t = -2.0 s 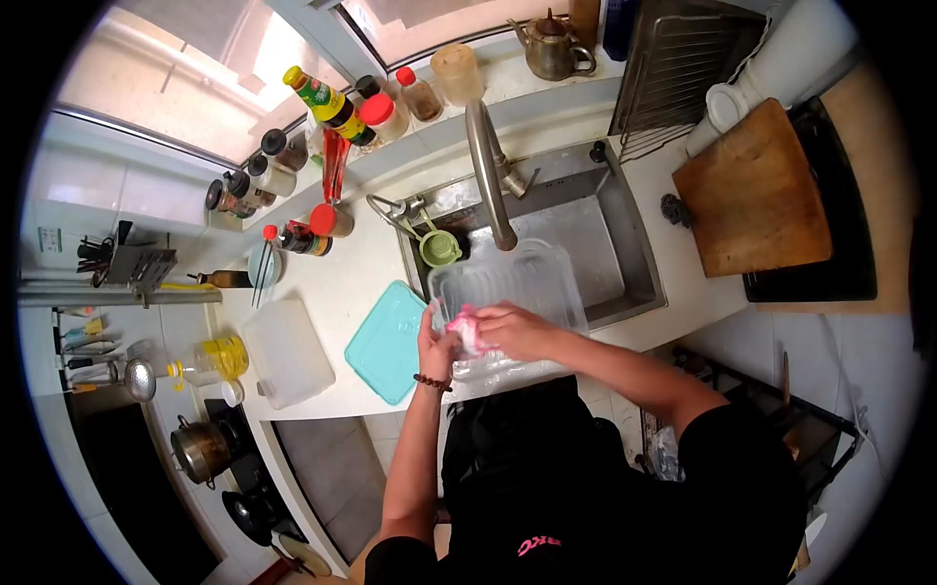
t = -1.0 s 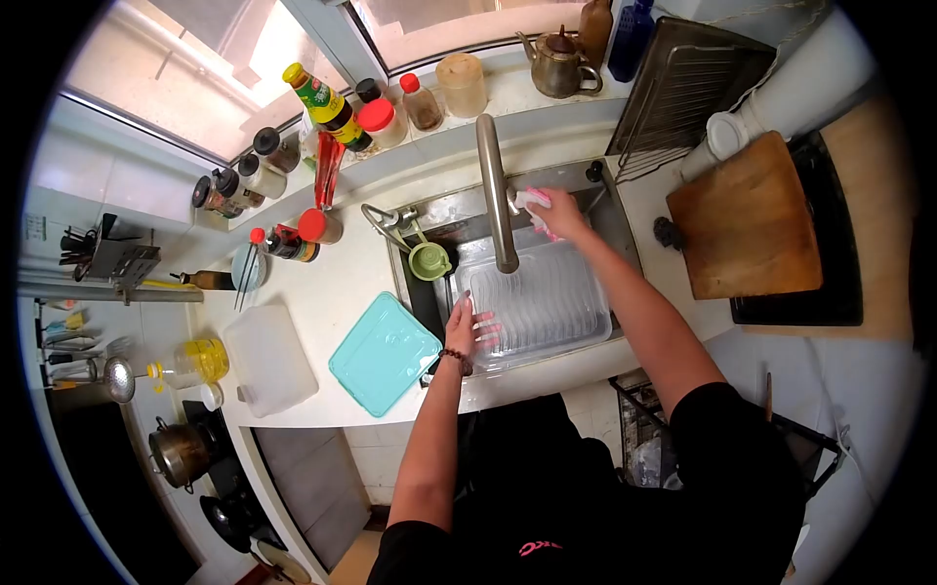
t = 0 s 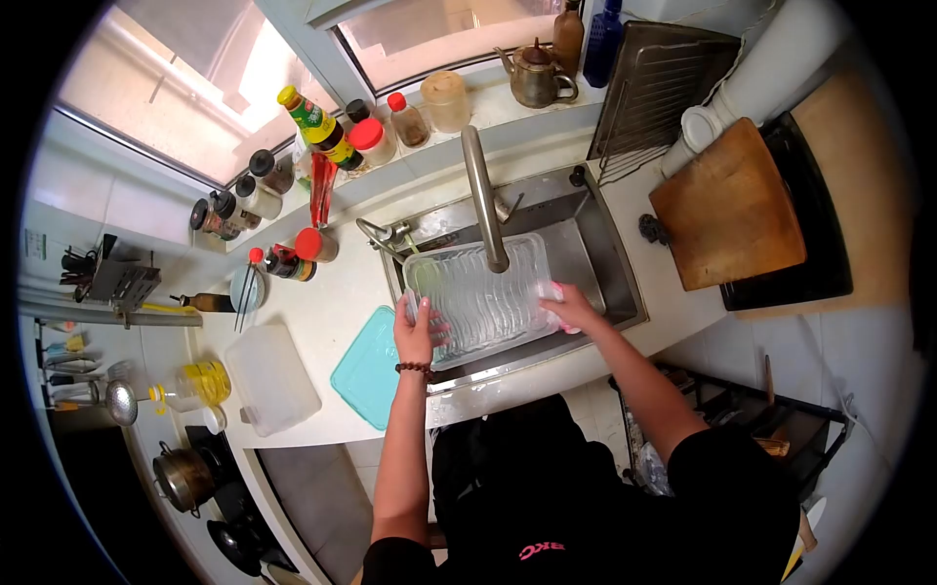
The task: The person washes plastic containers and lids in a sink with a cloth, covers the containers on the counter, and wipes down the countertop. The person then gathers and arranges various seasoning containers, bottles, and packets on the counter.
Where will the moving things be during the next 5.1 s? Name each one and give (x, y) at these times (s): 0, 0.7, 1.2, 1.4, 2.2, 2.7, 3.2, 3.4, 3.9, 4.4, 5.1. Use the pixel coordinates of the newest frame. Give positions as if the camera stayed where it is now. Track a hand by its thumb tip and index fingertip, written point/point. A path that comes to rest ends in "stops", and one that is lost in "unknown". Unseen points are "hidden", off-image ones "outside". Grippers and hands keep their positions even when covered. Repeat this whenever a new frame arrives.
clear ribbed plastic container: (482, 298) (551, 301) (568, 296) (574, 293) (570, 297) (529, 320) (280, 362) (263, 382) stops
pink and white dishcloth: (553, 303) (607, 289) (579, 242) (572, 244) (612, 280) (576, 366) (295, 359) (264, 377) (305, 352) (441, 347) (434, 299)
teal plastic lid: (372, 369) (372, 369) (372, 369) (372, 369) (372, 369) (372, 369) (372, 369) (372, 369) (372, 369) (391, 363) (490, 305)
left hand: (425, 297)/(414, 290) (485, 314)/(487, 316) (556, 336)/(561, 340) (564, 332)/(571, 335) (541, 355)/(548, 351) (482, 358)/(484, 350) (256, 431)/(243, 425) (256, 434)/(249, 439) (283, 433)/(281, 441) (367, 398)/(365, 399) (442, 321)/(435, 312)
right hand: (540, 298)/(544, 283) (593, 285)/(604, 269) (556, 232)/(585, 246) (542, 236)/(575, 251) (590, 252)/(590, 260) (563, 317)/(556, 320) (279, 358)/(279, 329) (252, 384)/(254, 359) (298, 358)/(297, 339) (430, 346)/(438, 330) (450, 324)/(434, 303)

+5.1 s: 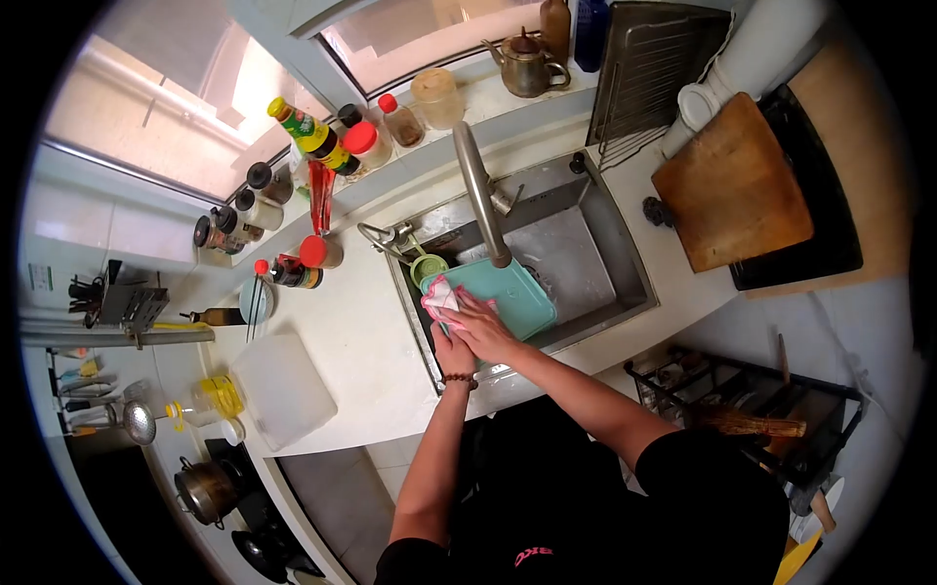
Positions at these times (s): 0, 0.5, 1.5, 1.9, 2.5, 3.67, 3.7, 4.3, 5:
pink and white dishcloth: (441, 300) (523, 292) (536, 209) (533, 228) (515, 262) (541, 296) (552, 298) (559, 318) (559, 284)
teal plastic lid: (498, 301) (507, 283) (471, 305) (484, 295) (532, 295) (485, 296) (496, 291) (488, 294) (457, 310)
left hand: (450, 321)/(443, 312) (535, 326)/(525, 294) (423, 322)/(430, 326) (434, 315)/(441, 322) (488, 307)/(480, 302) (462, 303)/(459, 299) (458, 302)/(461, 298) (460, 326)/(462, 320) (442, 342)/(434, 340)
right hand: (459, 323)/(440, 303) (515, 287)/(508, 290) (522, 183)/(525, 176) (523, 193)/(522, 203) (496, 274)/(488, 258) (537, 312)/(534, 298) (538, 309)/(536, 298) (532, 294)/(531, 296) (550, 259)/(544, 243)

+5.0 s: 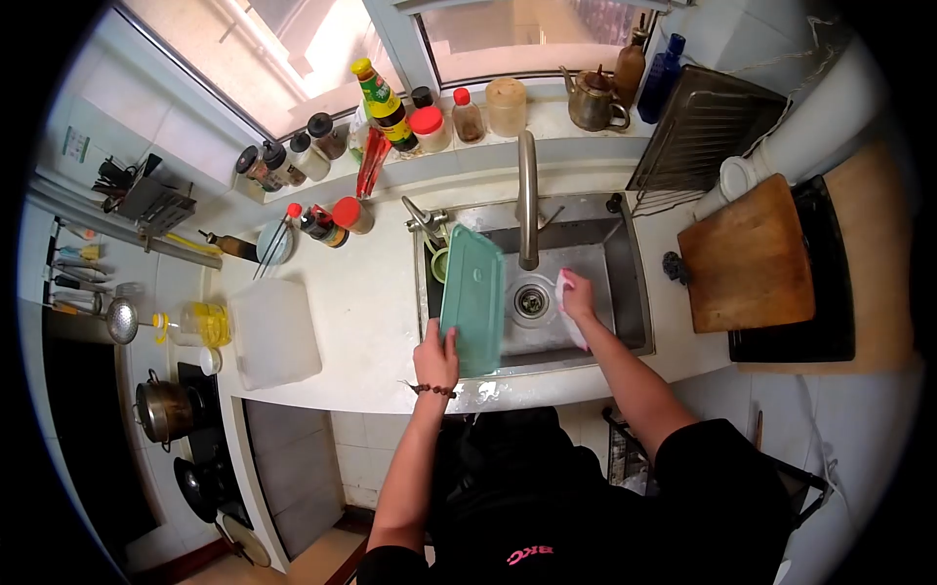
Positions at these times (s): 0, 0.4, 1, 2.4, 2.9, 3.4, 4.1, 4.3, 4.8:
pink and white dishcloth: (568, 307) (518, 304) (550, 306) (545, 310) (512, 312) (442, 258) (440, 270) stops
teal plastic lid: (473, 300) (456, 305) (433, 320) (430, 328) (399, 336) (365, 366) (339, 346) (290, 334) (227, 335)
left hand: (451, 325)/(443, 321) (442, 334)/(433, 334) (418, 351)/(412, 350) (412, 357)/(407, 354) (383, 367)/(380, 366) (356, 403)/(350, 399) (317, 382)/(315, 373) (270, 372)/(269, 359) (213, 339)/(208, 322)
right hand: (566, 282)/(565, 266) (534, 299)/(533, 289) (563, 290)/(553, 289) (550, 283)/(545, 292) (510, 297)/(512, 289) (445, 270)/(449, 254) (368, 350)/(368, 338) (314, 334)/(318, 326) (239, 307)/(224, 290)

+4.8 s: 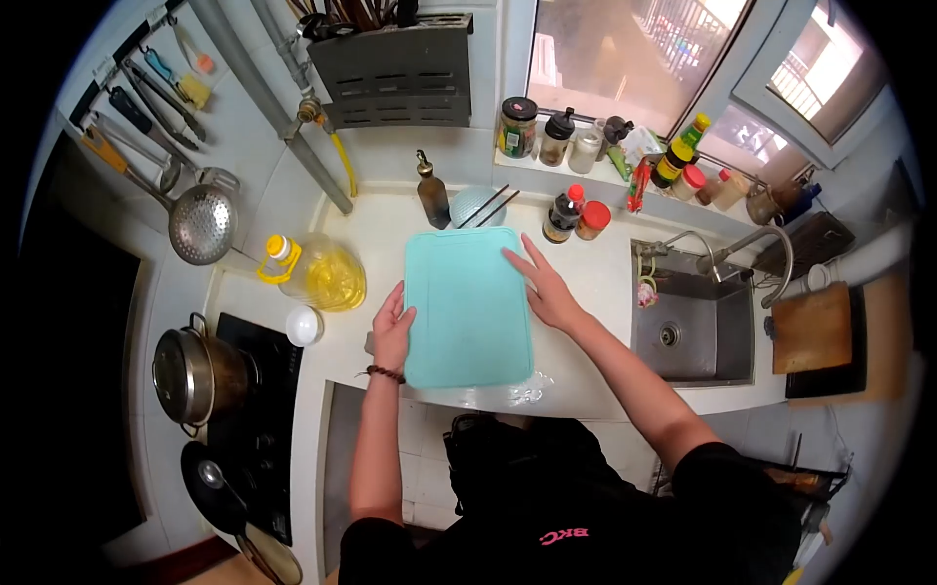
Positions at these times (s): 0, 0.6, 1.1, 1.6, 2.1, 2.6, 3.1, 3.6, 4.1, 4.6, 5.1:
teal plastic lid: (467, 307) (473, 311) (472, 313) (476, 317) (475, 324) (494, 333) (590, 334) (701, 336) (747, 370) (786, 362) (782, 354)
stack of translucent plastic containers: (471, 323) (471, 323) (471, 323) (478, 326) (486, 330) (494, 333) (588, 326) (703, 276) (756, 303) (799, 297) (800, 292)
left hand: (414, 308)/(402, 281) (424, 311)/(418, 290) (426, 311)/(419, 294) (434, 319)/(422, 299) (432, 319)/(445, 328) (456, 324)/(455, 327) (566, 336)/(551, 320) (676, 348)/(674, 319) unknown
right hand: (526, 276)/(514, 249) (512, 310)/(522, 288) (513, 316)/(521, 298) (515, 331)/(529, 313) (510, 326)/(514, 317) (526, 334)/(526, 321) (628, 345)/(628, 330) (728, 352)/(754, 292) (769, 326)/(802, 281) (791, 306)/(837, 278) (792, 307)/(829, 269)

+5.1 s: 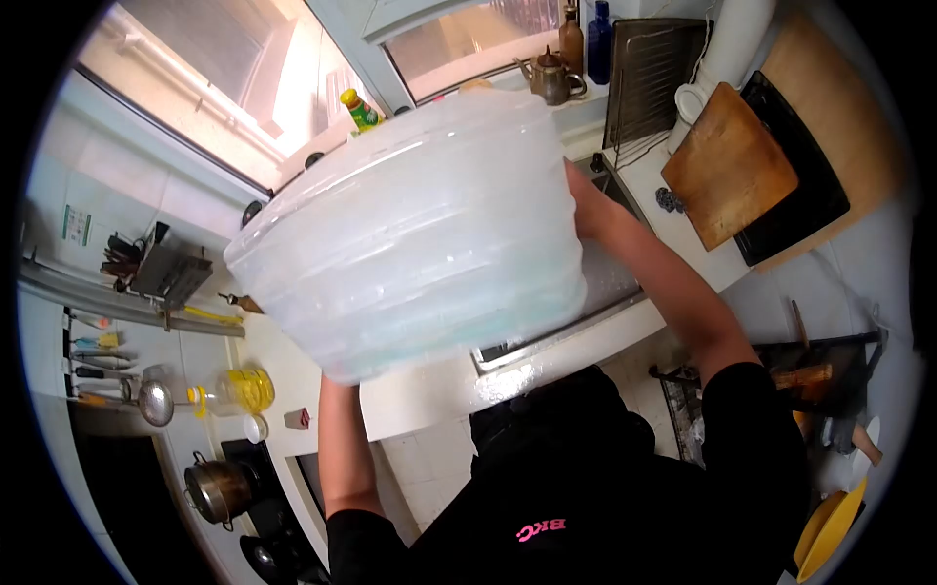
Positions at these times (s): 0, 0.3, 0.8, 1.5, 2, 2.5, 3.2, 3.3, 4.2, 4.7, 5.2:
clear ribbed plastic container: hidden hidden hidden hidden hidden (366, 351) (352, 268) (352, 254) (416, 224) (365, 312) hidden
teal plastic lid: (476, 322) (487, 309) (485, 309) (373, 350) (372, 351) (288, 377) (293, 380) (296, 370) (332, 350) (334, 377) (306, 386)
stack of translucent plastic containers: (420, 230) (426, 227) (413, 230) (347, 349) (317, 355) (288, 362) stops
right hand: (509, 223)/(506, 125) (504, 208)/(501, 124) (504, 235)/(499, 140) (380, 325)/(384, 305) (368, 316)/(386, 313) (387, 336)/(399, 321) (398, 278)/(389, 264) (407, 265)/(386, 248) (519, 218)/(492, 202) (398, 302)/(394, 292) (315, 355)/(317, 354)

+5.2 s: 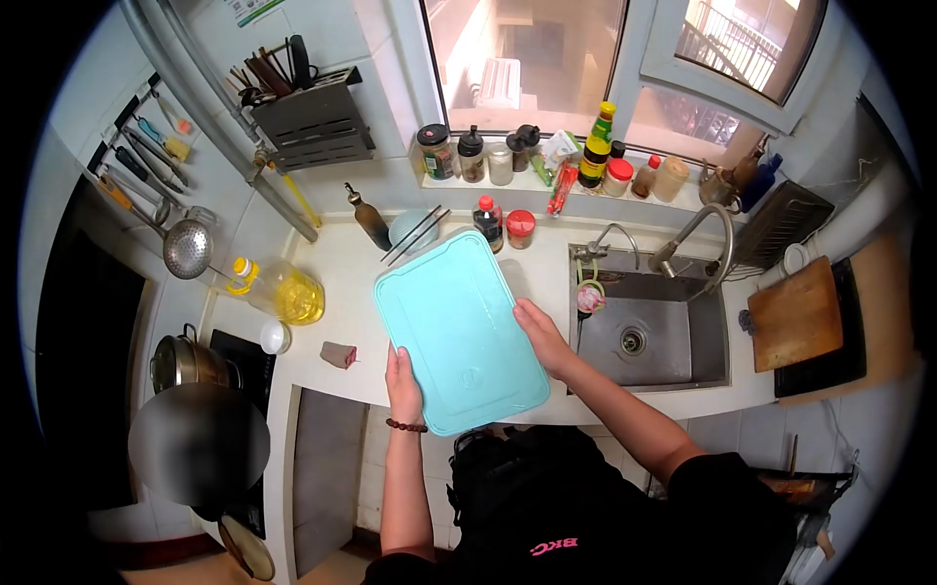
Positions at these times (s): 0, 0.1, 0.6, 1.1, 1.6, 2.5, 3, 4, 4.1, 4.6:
teal plastic lid: (461, 332) (447, 332) (432, 326) (426, 320) (409, 314) (410, 329) (403, 343) (393, 347) (393, 347) (384, 341)
stack of translucent plastic containers: (483, 298) (483, 298) (483, 298) (483, 298) (483, 298) (483, 298) (483, 298) (463, 318) (477, 320) (481, 318)
left hand: (400, 344)/(404, 327) (391, 341)/(395, 325) (378, 327)/(381, 312) (372, 323)/(379, 308) (358, 321)/(369, 308) (370, 334)/(367, 317) (380, 359)/(382, 345) (375, 351)/(364, 349) (376, 352)/(361, 350) (454, 337)/(444, 329)
right hand: (513, 307)/(499, 306) (497, 308)/(485, 304) (497, 309)/(480, 306) (500, 311)/(481, 308) (488, 306)/(471, 302) (448, 338)/(452, 310) (451, 326)/(445, 323) (513, 332)/(522, 312) (534, 334)/(545, 317) (544, 335)/(548, 330)

